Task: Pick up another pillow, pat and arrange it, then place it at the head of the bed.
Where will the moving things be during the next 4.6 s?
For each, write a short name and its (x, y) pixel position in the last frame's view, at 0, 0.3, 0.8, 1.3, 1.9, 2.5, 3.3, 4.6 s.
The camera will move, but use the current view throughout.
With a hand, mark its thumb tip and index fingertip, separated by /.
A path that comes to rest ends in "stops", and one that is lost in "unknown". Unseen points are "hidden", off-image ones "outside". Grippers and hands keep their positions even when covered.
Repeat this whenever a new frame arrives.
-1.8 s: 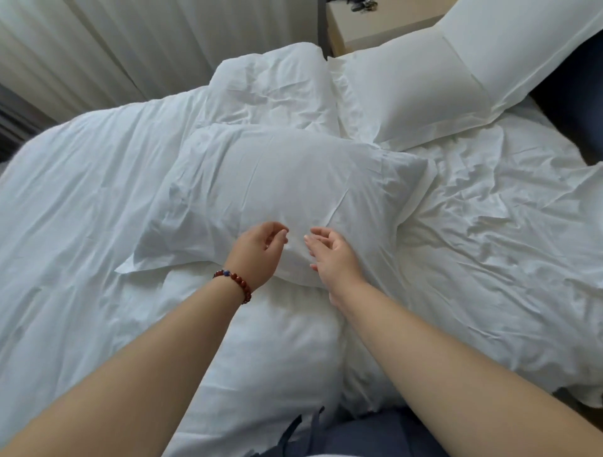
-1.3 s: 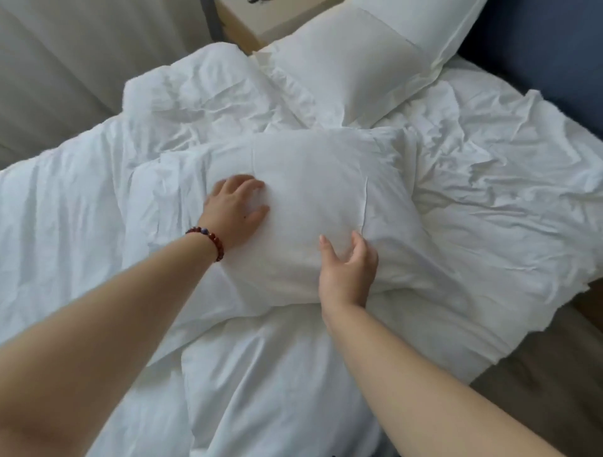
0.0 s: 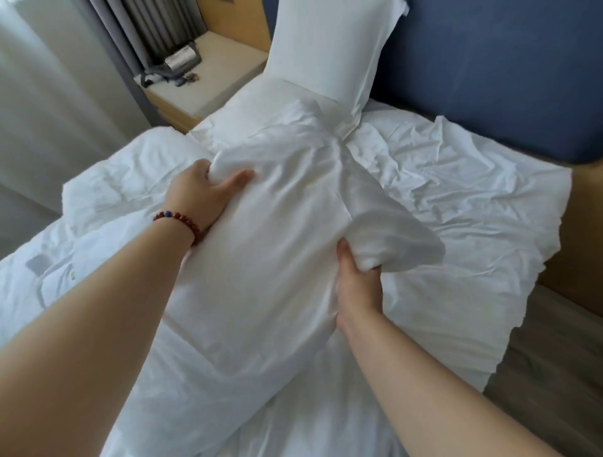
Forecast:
white pillow with flanged pillowcase: (250, 278) (295, 233) (362, 279) (381, 291) (443, 350) (451, 329) (448, 213) (442, 154)
left hand: (251, 168)/(221, 185) (331, 82)/(272, 107) (507, 208)/(457, 208) (441, 238)/(415, 233) (509, 262)/(478, 245) (470, 228)/(420, 250) (435, 90)/(415, 138) (443, 127)/(413, 112)
right hand: (341, 239)/(363, 246) (450, 156)/(426, 177) (546, 154)/(532, 128) (500, 175)/(472, 192) (571, 240)/outside (548, 252)/outside (567, 127)/outside (489, 137)/(520, 132)

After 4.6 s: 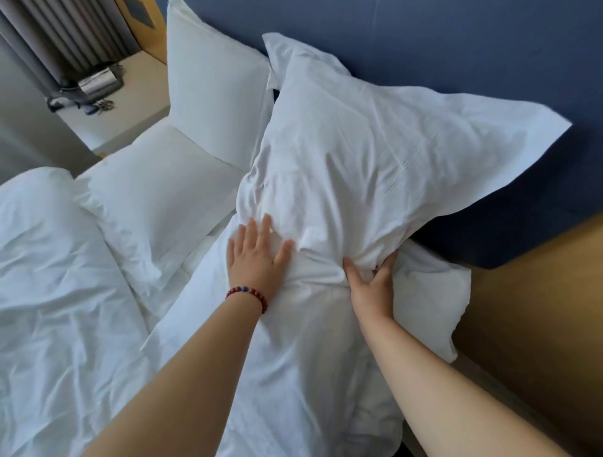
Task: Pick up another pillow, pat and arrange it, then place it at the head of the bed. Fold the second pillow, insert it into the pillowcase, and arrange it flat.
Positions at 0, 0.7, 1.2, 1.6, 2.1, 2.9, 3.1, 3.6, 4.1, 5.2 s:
white pillow with flanged pillowcase: (311, 254) (292, 270) (308, 234) (312, 231) (316, 224) (330, 214) (327, 221) (329, 228) (320, 229) (328, 233)
left hand: (289, 241)/(263, 213) (231, 343)/(217, 382) (229, 278)/(218, 307) (237, 280)/(219, 305) (244, 262)/(227, 298) (247, 238)/(229, 270) (252, 250)/(222, 286) (240, 281)/(246, 307) (226, 335)/(228, 336) (265, 406)/(270, 406)
right hand: (344, 258)/(393, 245) (287, 323)/(301, 281) (294, 249)/(303, 208) (296, 178)/(299, 123) (313, 164)/(317, 115) (330, 129)/(362, 105) (329, 152)/(355, 111) (315, 185)/(309, 147) (275, 289)/(268, 249) (335, 347)/(339, 346)

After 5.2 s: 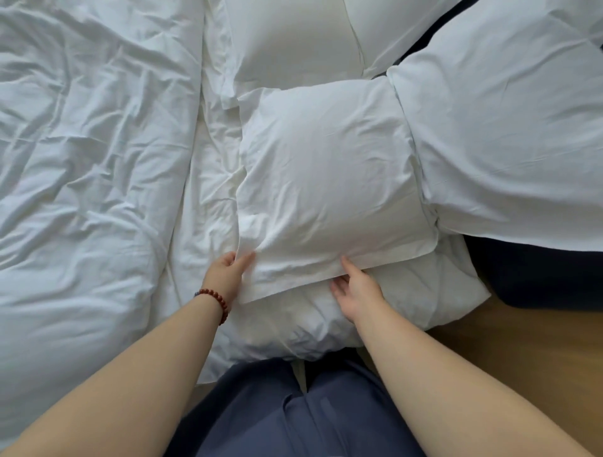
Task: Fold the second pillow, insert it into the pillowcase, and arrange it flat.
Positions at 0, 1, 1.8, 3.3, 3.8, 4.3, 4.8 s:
white pillow with flanged pillowcase: (415, 155) (421, 162) (415, 170) (465, 154) (474, 143) (477, 147) (469, 153)
left hand: (255, 251)/(257, 255) (301, 267)/(258, 245) (402, 236)/(397, 196) (471, 224)/(479, 179) outside outside/(584, 100) outside/(590, 94)
right hand: (337, 256)/(339, 260) (414, 229)/(416, 233) (461, 231)/(450, 240) (573, 199)/(551, 205) outside outside (595, 129)/outside

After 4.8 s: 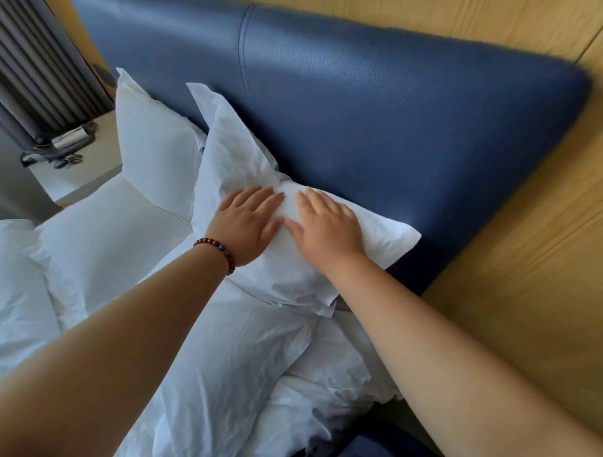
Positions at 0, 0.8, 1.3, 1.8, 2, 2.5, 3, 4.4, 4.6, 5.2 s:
white pillow with flanged pillowcase: (236, 283) (228, 248) (217, 245) (206, 251) (205, 250) (205, 245) (217, 256) (211, 245) (215, 237) (208, 249)
left hand: (281, 217)/(279, 195) (248, 135)/(250, 120) (238, 117)/(231, 122) (209, 96)/(205, 98) (212, 98)/(209, 105) (193, 116)/(191, 120) (258, 159)/(260, 162) (221, 139)/(229, 135) (198, 111)/(200, 108) (164, 187)/(170, 188)
right hand: (288, 219)/(303, 194) (274, 189)/(288, 184) (291, 169)/(312, 184) (299, 163)/(318, 193) (302, 164)/(320, 192) (264, 172)/(282, 171) (277, 191)/(301, 193) (224, 149)/(228, 121) (223, 159)/(235, 137) (178, 155)/(177, 140)

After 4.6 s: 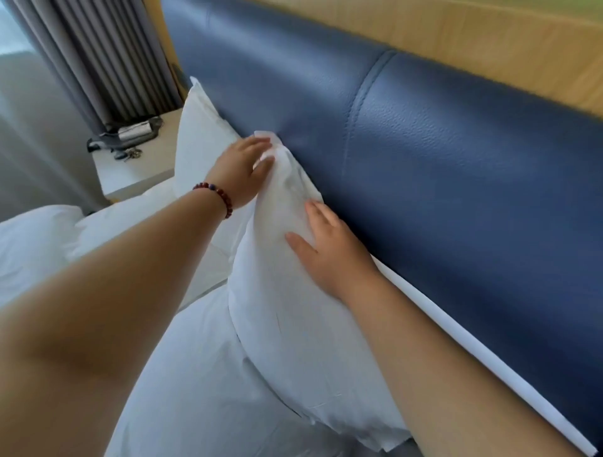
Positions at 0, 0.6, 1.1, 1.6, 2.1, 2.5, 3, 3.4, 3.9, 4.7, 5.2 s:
white pillow with flanged pillowcase: (259, 367) (245, 362) (264, 346) (283, 338) (288, 342) (295, 342) (308, 348) (307, 348) (305, 346) (298, 323) (298, 323)
left hand: (271, 157)/(273, 149) (209, 233)/(216, 231) (189, 290)/(194, 290) (214, 286)/(207, 298) (202, 284)/(203, 292) (184, 300)/(181, 306) (171, 315)/(171, 320) (168, 308)/(165, 315) (153, 297)/(158, 296) outside outside
right hand: (290, 231)/(309, 198) (234, 223)/(238, 194) (214, 254)/(218, 245) (243, 250)/(247, 245) (254, 232)/(260, 232) (252, 236)/(262, 233) (254, 234)/(260, 231) (254, 225)/(260, 226) (228, 241)/(233, 240) outside outside

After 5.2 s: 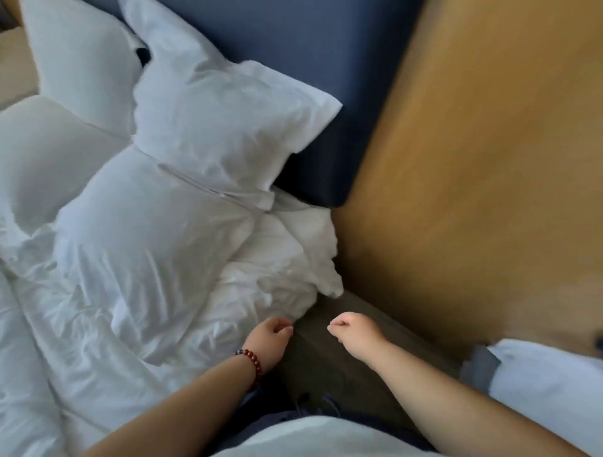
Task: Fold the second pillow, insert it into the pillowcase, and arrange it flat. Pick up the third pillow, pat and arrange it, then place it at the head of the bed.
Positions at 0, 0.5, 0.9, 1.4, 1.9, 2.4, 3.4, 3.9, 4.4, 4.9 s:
left hand: (290, 328)/(292, 325) (403, 400)/(404, 402) (420, 429)/(419, 436) outside outside unknown
right hand: (328, 328)/(329, 332) (440, 427)/(437, 429) outside outside outside unknown

